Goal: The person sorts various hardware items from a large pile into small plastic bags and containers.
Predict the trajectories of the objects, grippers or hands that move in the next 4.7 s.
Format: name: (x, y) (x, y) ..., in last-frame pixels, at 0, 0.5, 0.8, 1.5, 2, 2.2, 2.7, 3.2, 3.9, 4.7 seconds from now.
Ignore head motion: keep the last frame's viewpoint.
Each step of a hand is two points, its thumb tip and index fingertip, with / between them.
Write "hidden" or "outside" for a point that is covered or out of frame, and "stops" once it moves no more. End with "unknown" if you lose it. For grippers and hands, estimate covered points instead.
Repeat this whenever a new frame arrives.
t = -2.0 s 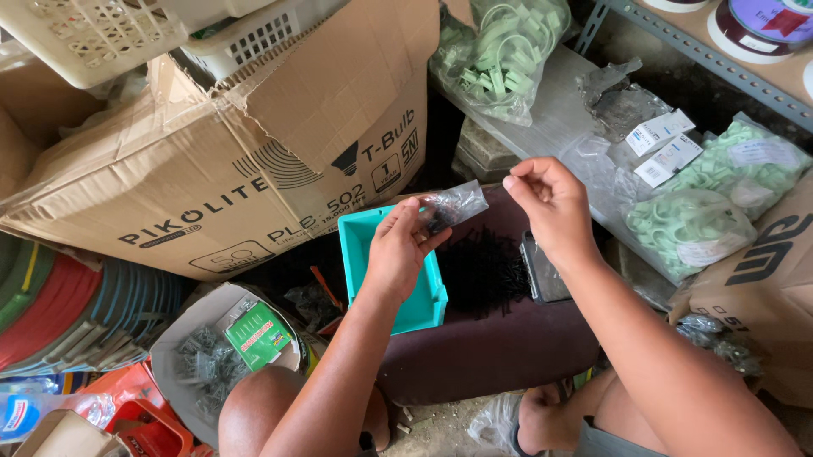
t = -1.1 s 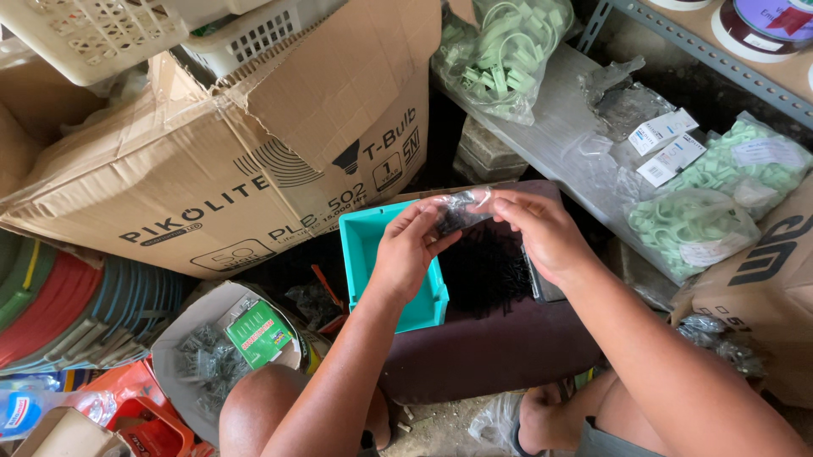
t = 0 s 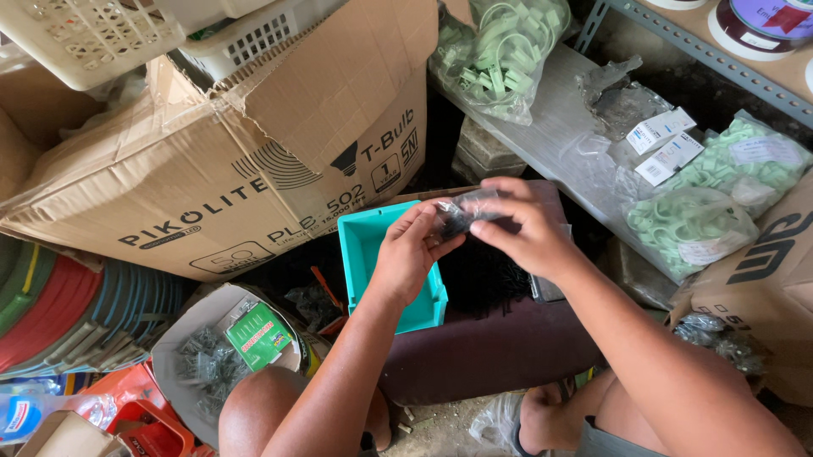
left hand: (429, 209)/(447, 200) (429, 211)/(446, 202) (421, 207)/(439, 198) (412, 202)/(430, 194) (408, 202)/(427, 194) (408, 201)/(427, 194) (414, 204)/(434, 195) (421, 206)/(441, 198) (426, 209)/(444, 199) (418, 206)/(438, 195)
right hand: (473, 228)/(471, 208) (473, 219)/(471, 213) (491, 200)/(488, 206) (464, 271)/(467, 272) (464, 244)/(466, 241) (469, 208)/(470, 204) (503, 188)/(496, 179) (495, 201)/(479, 193) (491, 211)/(474, 200) (497, 194)/(491, 185)

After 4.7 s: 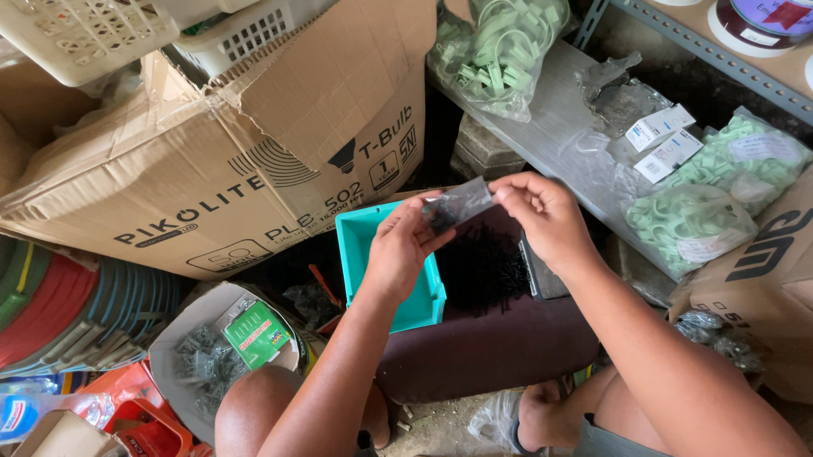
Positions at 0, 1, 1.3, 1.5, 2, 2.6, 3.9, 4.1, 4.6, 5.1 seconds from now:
left hand: (416, 203)/(437, 192) (410, 200)/(429, 192) (408, 200)/(428, 190) (407, 199)/(426, 190) (413, 203)/(432, 193) (419, 205)/(439, 196) (447, 216)/(448, 214) (450, 216)/(453, 213) (439, 213)/(448, 211) (431, 210)/(445, 205)
right hand: (496, 191)/(490, 182) (474, 263)/(464, 255) (469, 250)/(473, 250) (469, 220)/(470, 216) (503, 183)/(495, 168) (494, 198)/(475, 188) (466, 222)/(466, 208) (467, 222)/(466, 210) (472, 213)/(468, 203) (477, 211)/(481, 213)

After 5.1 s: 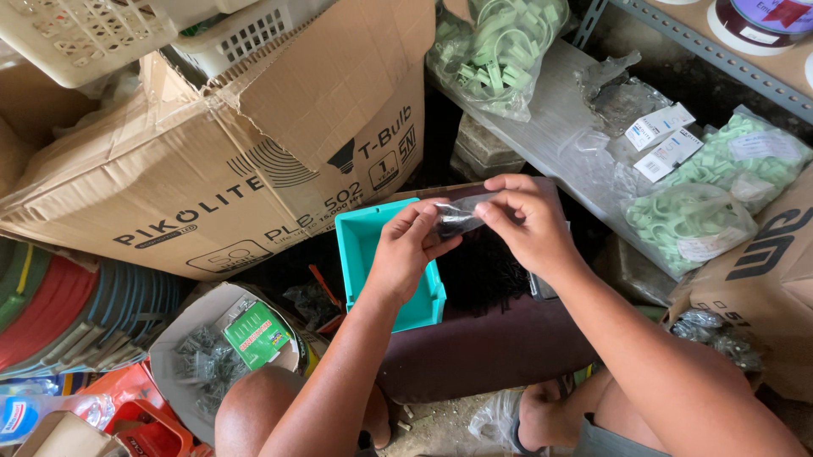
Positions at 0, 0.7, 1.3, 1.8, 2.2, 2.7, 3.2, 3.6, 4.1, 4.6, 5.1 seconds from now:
small clear plastic bag of black screws: (461, 213) (449, 203) (448, 202) (447, 202) (453, 206) stops
left hand: (430, 210)/(444, 205) (410, 202)/(423, 194) (407, 201)/(422, 194) (406, 201)/(421, 194) (413, 205)/(427, 199) (418, 206)/(433, 200) (418, 207)/(432, 200) (423, 210)/(437, 202) (433, 218)/(440, 206) stops
right hand: (477, 211)/(480, 213) (470, 254)/(472, 259) (479, 269)/(470, 252) (480, 203)/(479, 194) (506, 181)/(512, 169) (486, 192)/(492, 184) (488, 200)/(473, 193) (498, 197)/(479, 190) (497, 196)/(483, 190) (494, 197)/(476, 184) (477, 207)/(467, 189)

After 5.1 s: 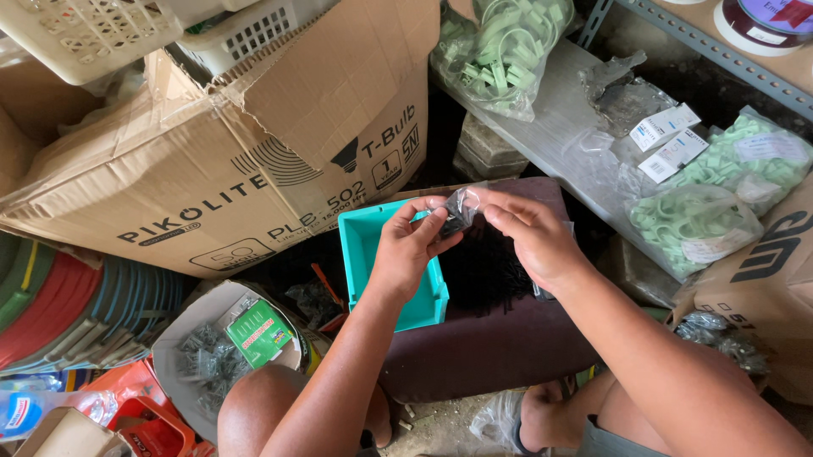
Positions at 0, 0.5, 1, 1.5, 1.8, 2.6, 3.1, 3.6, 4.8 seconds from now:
left hand: (440, 213)/(441, 204) (441, 212)/(447, 204) (419, 203)/(433, 195) (412, 202)/(426, 195) (411, 202)/(426, 194) (422, 205)/(435, 198) (425, 209)/(439, 201) (429, 209)/(443, 202) (414, 205)/(428, 198)
right hand: (481, 207)/(471, 189) (470, 216)/(464, 202) (509, 188)/(503, 181) (470, 269)/(470, 266) (469, 265)/(466, 261) (498, 195)/(501, 180) (496, 201)/(482, 193) (475, 221)/(462, 205) (466, 267)/(464, 268)

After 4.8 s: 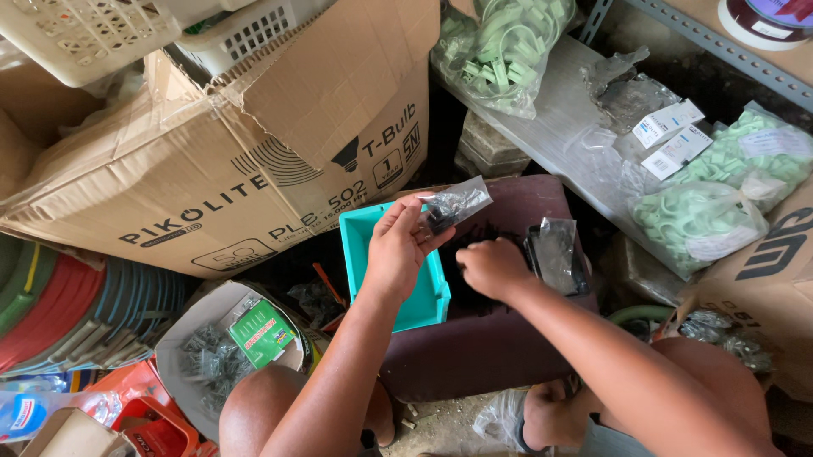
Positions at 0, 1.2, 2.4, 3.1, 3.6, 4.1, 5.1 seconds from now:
small clear plastic bag of black screws: (456, 204) (454, 203) (460, 211) (464, 211) (465, 220) (465, 231) (469, 222)
left hand: (416, 204)/(430, 197) (412, 202)/(426, 196) (432, 209)/(443, 199) (440, 210)/(440, 207) (449, 213)/(449, 216) (469, 228)/(465, 219) (457, 220)/(459, 215)
right hand: (468, 266)/(466, 267) (509, 179)/(508, 168) (472, 220)/(463, 198) (477, 222)/(479, 209) (474, 221)/(470, 210) (472, 222)/(472, 211) (482, 218)/(483, 211)

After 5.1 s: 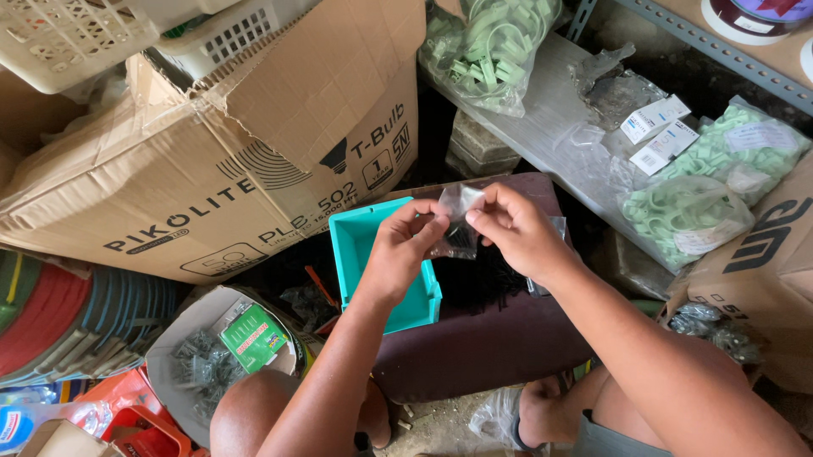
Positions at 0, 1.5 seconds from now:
small clear plastic bag of black screws: (457, 221) (419, 233)
left hand: (445, 219)/(447, 214) (407, 234)/(407, 217)
right hand: (470, 216)/(471, 210) (447, 241)/(442, 227)

